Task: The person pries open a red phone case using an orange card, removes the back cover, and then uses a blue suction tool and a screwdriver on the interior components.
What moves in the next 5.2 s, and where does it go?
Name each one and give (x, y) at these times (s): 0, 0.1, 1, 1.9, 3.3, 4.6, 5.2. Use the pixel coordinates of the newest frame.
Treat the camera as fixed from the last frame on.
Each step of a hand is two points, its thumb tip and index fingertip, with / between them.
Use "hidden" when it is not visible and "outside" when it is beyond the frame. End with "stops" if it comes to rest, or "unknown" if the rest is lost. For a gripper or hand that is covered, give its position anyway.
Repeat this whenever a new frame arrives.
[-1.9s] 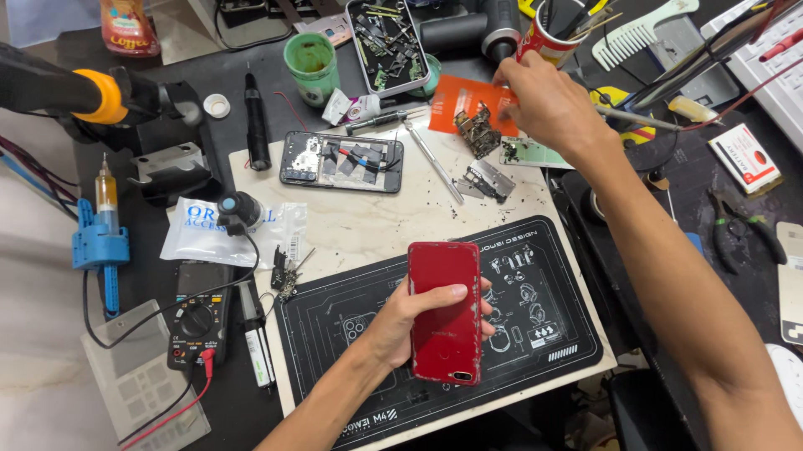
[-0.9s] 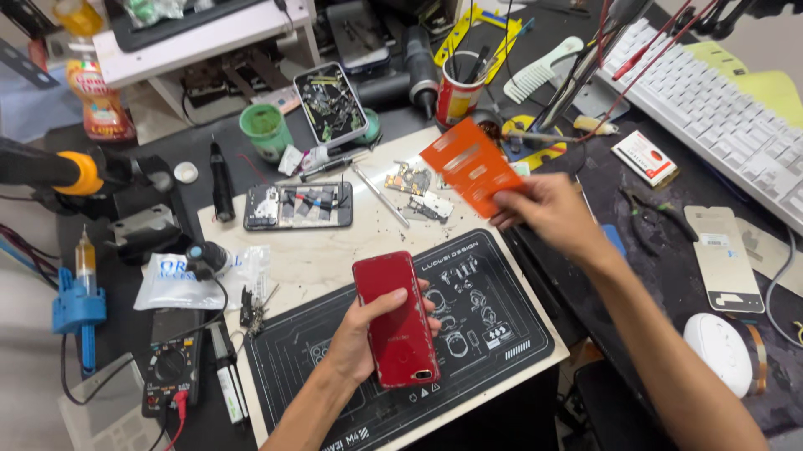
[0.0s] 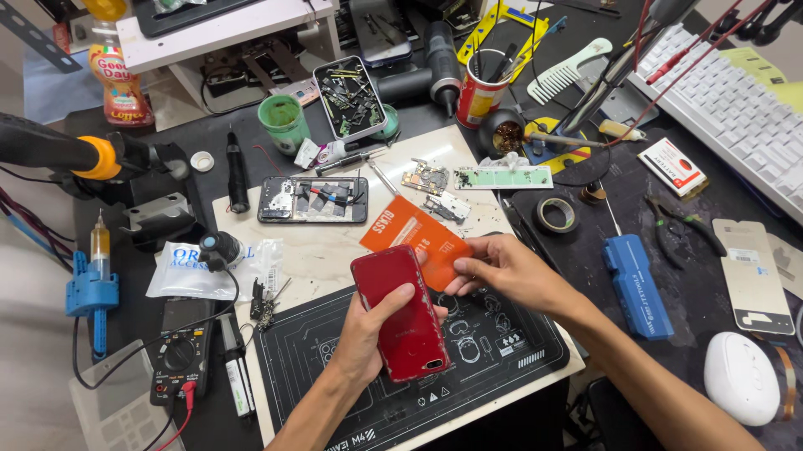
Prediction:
red phone: (400, 313) (397, 311) (403, 315) (401, 311) (269, 183) (337, 197) (434, 271)
orange plastic card: (418, 239) (418, 240) (432, 246) (468, 222) (446, 304) (512, 186) (566, 198)
left hand: (408, 285)/(419, 259) (402, 283)/(410, 259) (413, 292)/(424, 268) (405, 291)/(417, 262) (254, 160)/(272, 120) (333, 173)/(346, 145) (442, 246)/(459, 214)
right hand: (459, 263)/(442, 261) (460, 273)/(443, 264) (451, 295)/(441, 283) (465, 258)/(461, 266) (478, 305)/(463, 293) (485, 243)/(486, 226) (501, 238)/(499, 231)

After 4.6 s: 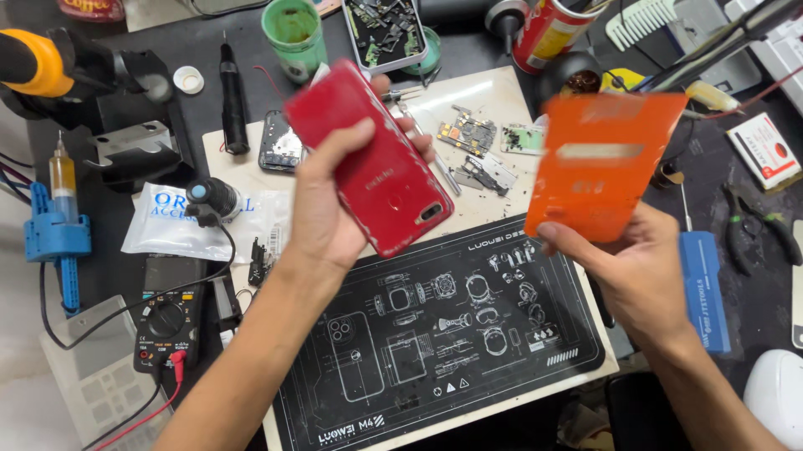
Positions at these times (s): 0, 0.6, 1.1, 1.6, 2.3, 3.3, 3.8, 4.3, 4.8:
red phone: (369, 158) (484, 264) (491, 275) (492, 276) (488, 278) (486, 272) (490, 279) stops
orange plastic card: (601, 165) (688, 195) (673, 197) (645, 198) (629, 202) (613, 216) (634, 200) (615, 185) (626, 188)
left hand: (369, 126)/(386, 84) (502, 239)/(519, 192) (517, 252)/(529, 204) (517, 255)/(517, 191) (511, 254)/(514, 203) (508, 244)/(502, 196) (514, 254)/(512, 205) (512, 251)/(510, 200) (516, 255)/(517, 205)
right hand: (550, 234)/(552, 212) (584, 237)/(578, 225) (574, 237)/(564, 232) (551, 232)/(551, 228) (540, 237)/(541, 224) (533, 237)/(536, 234) (545, 228)/(547, 215) stops

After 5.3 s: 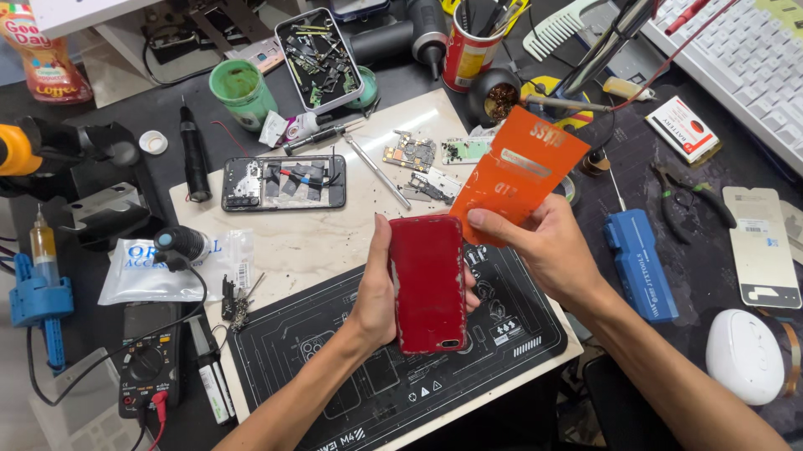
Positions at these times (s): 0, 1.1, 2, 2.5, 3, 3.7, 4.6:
red phone: (428, 283) (430, 294) (429, 296) (432, 302) (430, 300) (431, 301) (430, 308)
orange plastic card: (518, 175) (502, 183) (501, 189) (485, 196) (493, 192) (480, 194) (469, 197)
left hand: (373, 217)/(457, 220) (396, 223)/(467, 269) (396, 222)/(472, 262) (412, 225)/(477, 273) (407, 225)/(475, 276) (409, 223)/(475, 276) (419, 229)/(473, 286)
right hand: (478, 215)/(468, 207) (480, 226)/(473, 214) (477, 229)/(469, 217) (470, 238)/(465, 226) (471, 231)/(463, 222) (465, 233)/(459, 221) (457, 241)/(450, 228)

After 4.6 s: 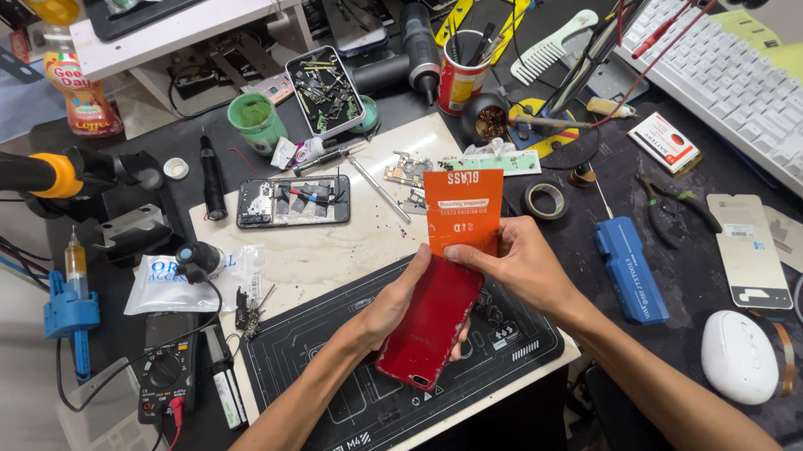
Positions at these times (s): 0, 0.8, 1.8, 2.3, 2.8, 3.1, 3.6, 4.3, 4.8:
red phone: (430, 319) (434, 331) (443, 344) (399, 209) (347, 248) (353, 255) (357, 254) stops
orange plastic card: (463, 213) (451, 230) (442, 244) (521, 184) (501, 249) (499, 265) (495, 265) (496, 261) (496, 256)
left hand: (417, 244)/(471, 298) (426, 258)/(464, 321) (475, 323)/(478, 318) (360, 210)/(377, 196) (316, 226)/(363, 203) (327, 232)/(370, 215) (339, 231)/(376, 216) (344, 231)/(382, 219) (340, 232)/(374, 220)
right hand: (452, 253)/(447, 242) (453, 270)/(448, 261) (458, 284)/(453, 278) (487, 217)/(480, 197) (447, 283)/(446, 274) (442, 297)/(440, 281) (441, 288)/(439, 273) (444, 285)/(442, 272) (444, 279)/(442, 268)

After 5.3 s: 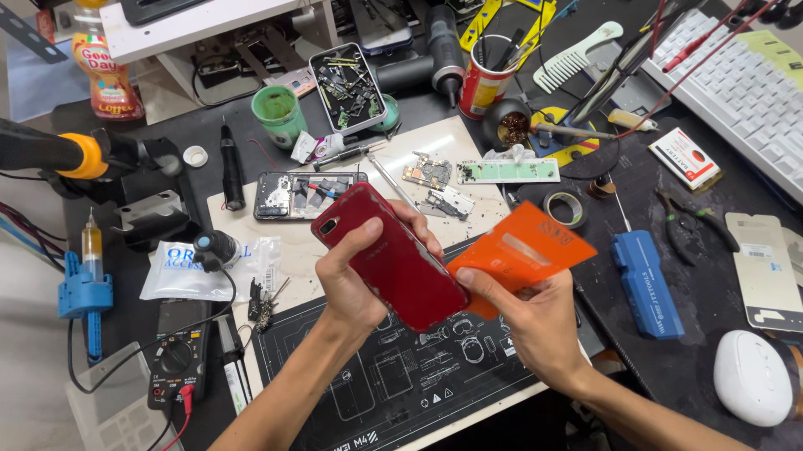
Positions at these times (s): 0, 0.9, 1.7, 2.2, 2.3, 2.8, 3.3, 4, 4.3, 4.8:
red phone: (390, 257) (504, 284) (459, 248) (434, 235) (437, 239) (418, 235) (414, 233) (422, 237) (406, 249) (384, 249)
orange plastic card: (519, 257) (528, 208) (516, 221) (539, 231) (532, 245) (585, 237) (480, 278) (579, 216) (572, 201) (520, 249)
left hand: (377, 224)/(410, 213) (511, 323)/(489, 246) (489, 277)/(438, 207) (476, 261)/(458, 221) (475, 262)/(449, 226) (443, 252)/(422, 230) (416, 249)/(405, 217) (431, 260)/(424, 234) (384, 280)/(398, 240) (370, 276)/(376, 243)
right hand: (467, 276)/(464, 266) (525, 254)/(521, 241) (506, 248)/(508, 220) (485, 252)/(486, 226) (485, 254)/(483, 233) (508, 248)/(509, 231) (458, 283)/(458, 264) (509, 240)/(510, 233) (510, 232)/(510, 222) (468, 268)/(460, 261)

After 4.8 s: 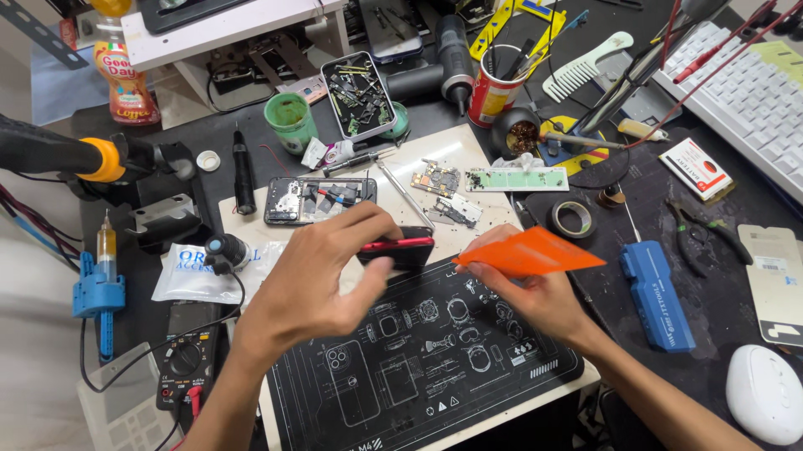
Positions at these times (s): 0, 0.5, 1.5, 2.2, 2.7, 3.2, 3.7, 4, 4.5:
red phone: (397, 249) (394, 248) (372, 308) (372, 318) (379, 316) (400, 306) (425, 268) stops
orange plastic card: (529, 253) (531, 244) (486, 342) (459, 383) (450, 399) (494, 347) (534, 277) (522, 275) (524, 276)
left hand: (382, 276)/(389, 244) (430, 239)/(398, 229) (369, 333)/(362, 319) (379, 347)/(372, 333) (385, 364)/(372, 339) (425, 328)/(413, 298) (450, 285)/(440, 259) (450, 283)/(440, 254) (462, 288)/(433, 263)
right hand: (478, 271)/(470, 264) (480, 267)/(471, 261) (426, 348)/(429, 332) (414, 373)/(412, 339) (410, 383)/(414, 341) (446, 315)/(450, 301) (469, 283)/(464, 268) (466, 281)/(465, 265) (469, 289)/(465, 267)

